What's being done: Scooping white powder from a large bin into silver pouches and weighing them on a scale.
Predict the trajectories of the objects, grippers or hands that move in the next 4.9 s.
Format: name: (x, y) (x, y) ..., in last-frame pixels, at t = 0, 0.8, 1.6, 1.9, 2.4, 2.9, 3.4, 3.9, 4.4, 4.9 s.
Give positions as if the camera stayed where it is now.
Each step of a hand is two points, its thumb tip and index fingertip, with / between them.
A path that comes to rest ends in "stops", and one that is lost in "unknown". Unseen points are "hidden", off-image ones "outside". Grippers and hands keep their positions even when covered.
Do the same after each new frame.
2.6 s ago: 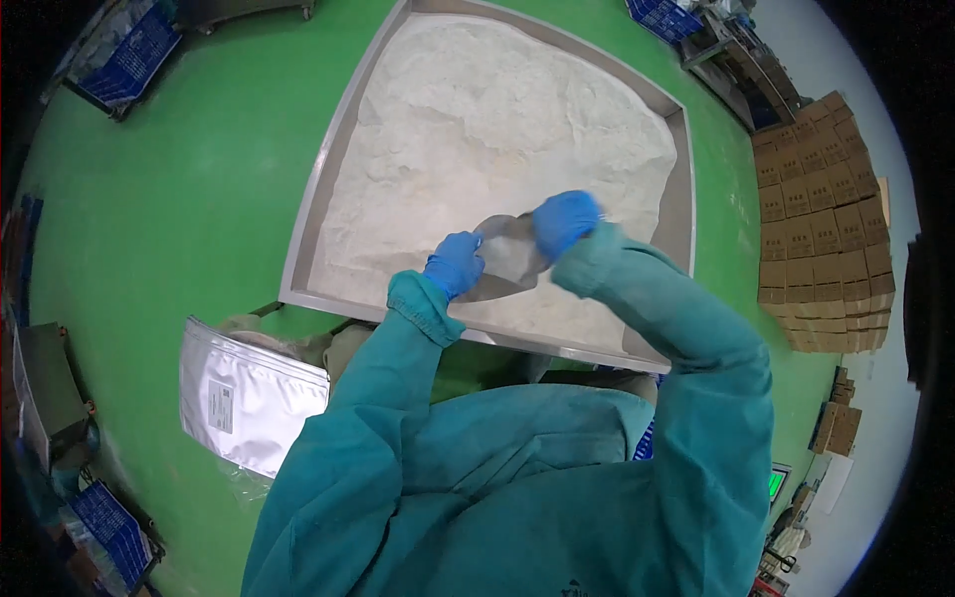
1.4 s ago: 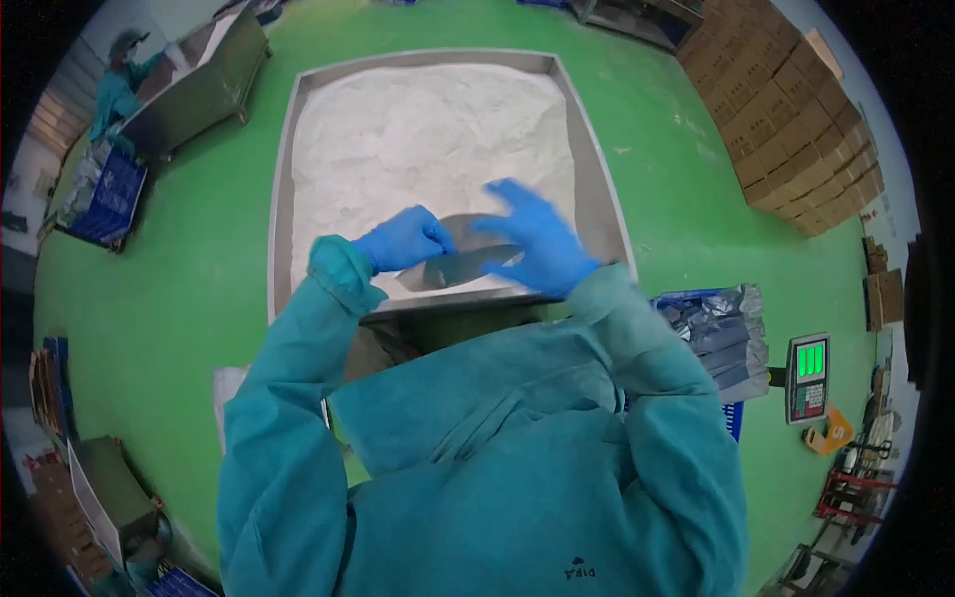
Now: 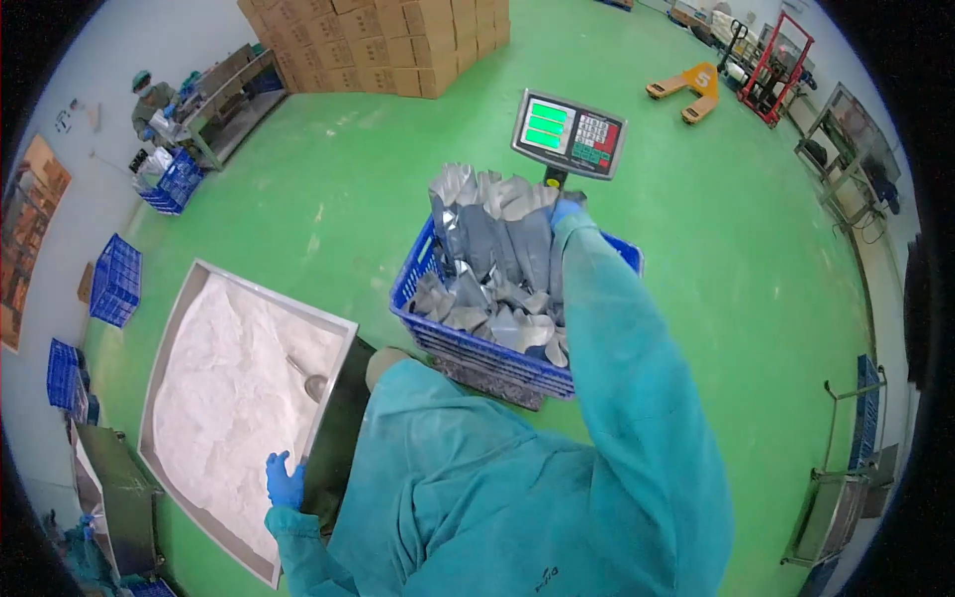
metal scoop: (312, 384) (312, 384) (312, 384) (312, 384) (312, 384) (312, 384) (312, 384) (323, 391) (353, 455) (261, 433)
silver foil pouch: outside outside outside outside (276, 580) (240, 547) (226, 492) (244, 473) (237, 473) (250, 474)
left hand: (297, 483)/(279, 469) (280, 441)/(295, 407) outside outside (307, 530)/(305, 535) (261, 497)/(250, 494) (238, 488)/(240, 487) (260, 482)/(248, 474) (264, 473)/(254, 468) (273, 462)/(269, 462)
right hand: (539, 198)/(545, 190) (288, 420)/(272, 384) (320, 450)/(314, 443) (310, 501)/(306, 491) (279, 502)/(292, 502) (290, 505)/(282, 504) (228, 471)/(225, 467) (315, 386)/(311, 375) (340, 446)/(347, 438) (244, 422)/(245, 414)

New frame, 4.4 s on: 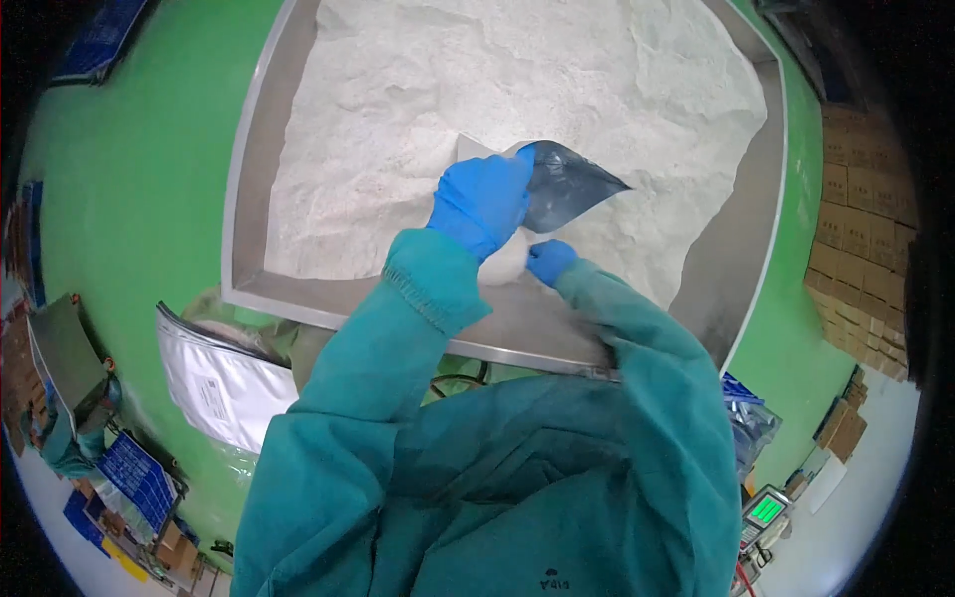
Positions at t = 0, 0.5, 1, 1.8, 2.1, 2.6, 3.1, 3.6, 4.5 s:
metal scoop: (504, 261) (609, 210) (616, 143) (552, 193) (588, 109) (494, 162) (536, 201) (618, 210) (618, 210)
silver foil pouch: (555, 182) (584, 255) (551, 300) (516, 237) (535, 252) (530, 258) (523, 258) (535, 247) (599, 351)
left hand: (517, 191)/(519, 160) (555, 232)/(549, 213) (557, 304)/(557, 289) (496, 219)/(498, 198) (513, 257)/(519, 244) (509, 259)/(520, 242) (505, 229)/(508, 204) (498, 245)/(503, 235) (594, 354)/(604, 342)
right hand: (527, 259)/(533, 261) (663, 227)/(670, 226) (627, 140)/(636, 135) (598, 195)/(609, 187) (628, 103)/(636, 96) (527, 160)/(533, 162) (573, 205)/(583, 194) (558, 228)/(579, 226) (620, 340)/(627, 323)

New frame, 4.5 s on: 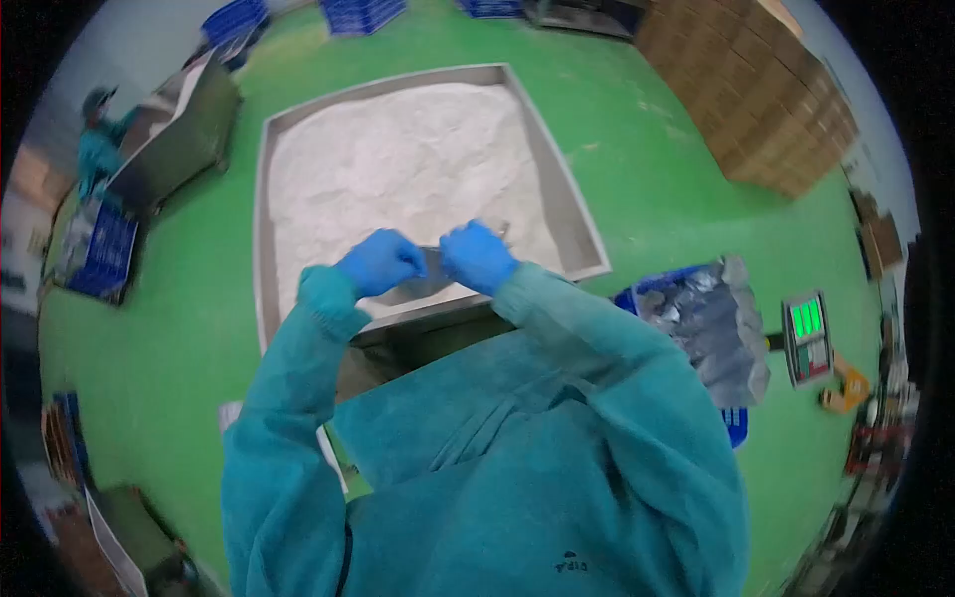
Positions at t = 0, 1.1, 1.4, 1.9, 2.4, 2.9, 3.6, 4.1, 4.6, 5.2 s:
silver foil pouch: (427, 272) (725, 404) (735, 398) (720, 405) (734, 395) stops
silver foil pouch: (231, 416) (231, 416) (231, 416) (231, 416) (231, 416) (231, 416) (278, 453) (362, 374) (564, 286) (653, 329)
left hand: (408, 266)/(417, 262) (479, 259)/(481, 250) (603, 300)/(596, 286) (643, 361)/(622, 327) (619, 329)/(621, 339) (317, 436)/(302, 446) (293, 439)/(288, 438) (351, 363)/(331, 357) (547, 355)/(564, 335) (606, 345)/(614, 336)
right hand: (449, 267)/(450, 258) (761, 379)/(766, 381) (772, 396)/(767, 396) (720, 424)/(712, 415) (618, 338)/(642, 319) (560, 322)/(568, 302) (588, 314)/(581, 303) (441, 336)/(449, 330) (503, 279)/(497, 265) (605, 358)/(594, 344)

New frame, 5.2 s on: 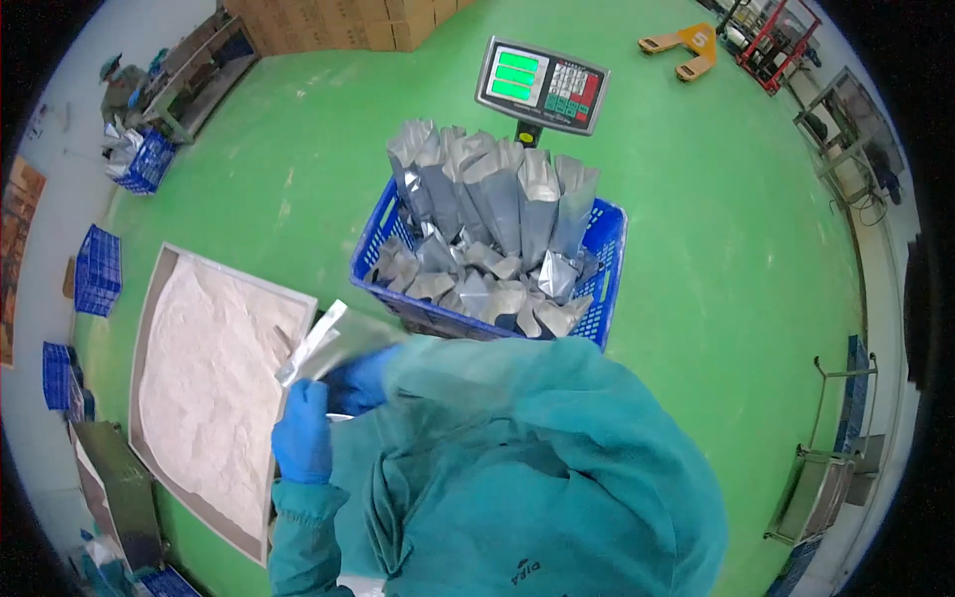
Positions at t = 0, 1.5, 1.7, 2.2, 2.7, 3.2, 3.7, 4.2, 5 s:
metal scoop: (285, 342) (285, 342) (304, 365) (323, 333) (233, 296) (165, 364) (262, 409) (252, 427) (285, 334)
silver foil pouch: (331, 355) (154, 453) (203, 439) (233, 432) (237, 438) (237, 444) (241, 442) stops
left hand: (324, 406)/(322, 391) (138, 491)/(136, 487) (200, 467)/(197, 459) (258, 459)/(256, 457) (258, 444)/(252, 439) (258, 447)/(255, 445) (260, 445)/(260, 443) (261, 446)/(260, 443) (263, 452)/(258, 445)
right hand: (346, 404)/(333, 400) (392, 206)/(401, 210) (268, 351)/(278, 346) (298, 331)/(295, 318) (227, 300)/(227, 292) (158, 378)/(158, 373) (230, 418)/(231, 414) (235, 425)/(236, 418) (253, 355)/(256, 345)

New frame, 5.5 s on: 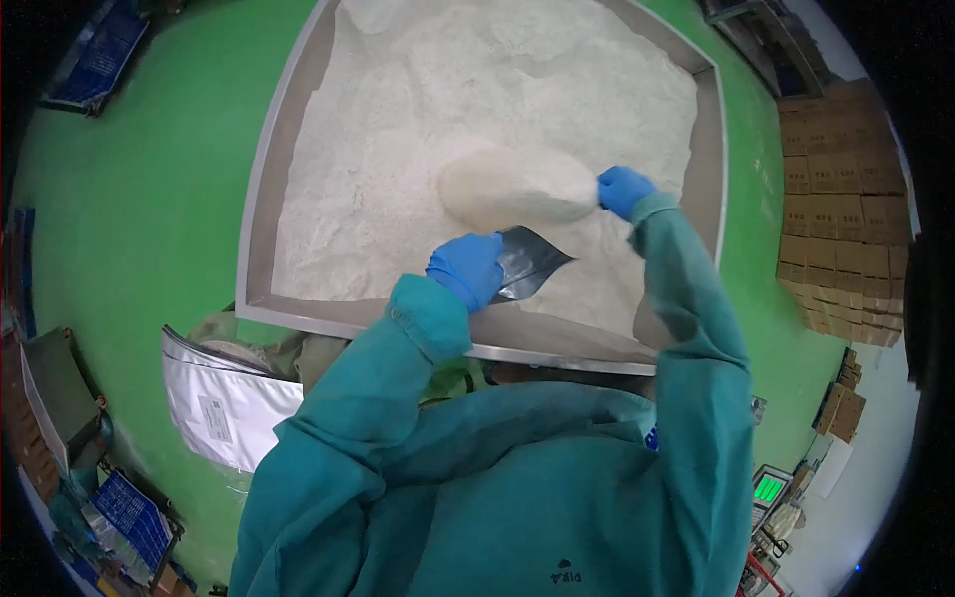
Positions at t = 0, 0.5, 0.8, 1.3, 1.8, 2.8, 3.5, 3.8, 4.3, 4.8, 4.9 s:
metal scoop: (563, 191) (530, 216) (548, 181) (604, 188) (574, 136) (515, 238) (587, 247) stops
silver foil pouch: (525, 263) (516, 258) (544, 296) (515, 254) (523, 265) (501, 269) (522, 238) (534, 310) (574, 310) (710, 576) (696, 566)
left hand: (496, 267)/(494, 248) (495, 264)/(494, 246) (531, 315)/(539, 288) (495, 262)/(499, 238) (505, 282)/(508, 255) (490, 256)/(488, 231) (473, 265)/(474, 253) (488, 324)/(492, 321) (567, 357)/(610, 309) (565, 335)/(582, 310) (565, 327)/(580, 304)
right hand: (598, 192)/(597, 195) (569, 220)/(580, 209) (563, 178)/(573, 170) (642, 186)/(646, 186) (596, 142)/(607, 139) (548, 234)/(556, 221) (587, 276)/(593, 273) (602, 349)/(605, 338) (629, 392)/(635, 382) (738, 584)/(738, 583) (728, 570)/(728, 571)

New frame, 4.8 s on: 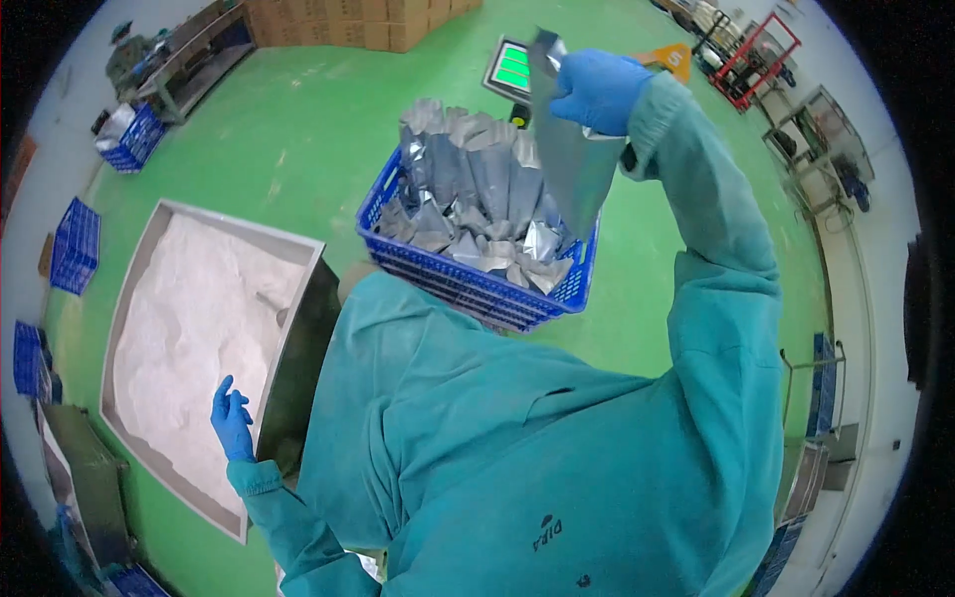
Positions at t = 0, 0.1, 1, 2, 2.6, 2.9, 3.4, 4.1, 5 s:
silver foil pouch: (575, 154) (601, 165) (596, 184) hidden hidden hidden hidden hidden hidden
silver foil pouch: hidden hidden hidden (316, 593) (313, 593) (316, 588) (208, 508) (168, 399) (166, 401)
left hand: (234, 397)/(229, 381) (234, 395)/(230, 379) (289, 315)/(305, 299) (331, 553)/(335, 555) (320, 559)/(333, 564) (306, 590)/(312, 594) (228, 477)/(217, 486) (198, 409)/(199, 409) (220, 407)/(213, 401)
right hand: (559, 104)/(574, 98) (589, 113)/(600, 110) (392, 221)/(376, 213) (309, 368)/(302, 362) (315, 372)/(310, 366) (301, 397)/(291, 385) (251, 433)/(240, 426) (191, 389)/(189, 386) (287, 317)/(292, 307)

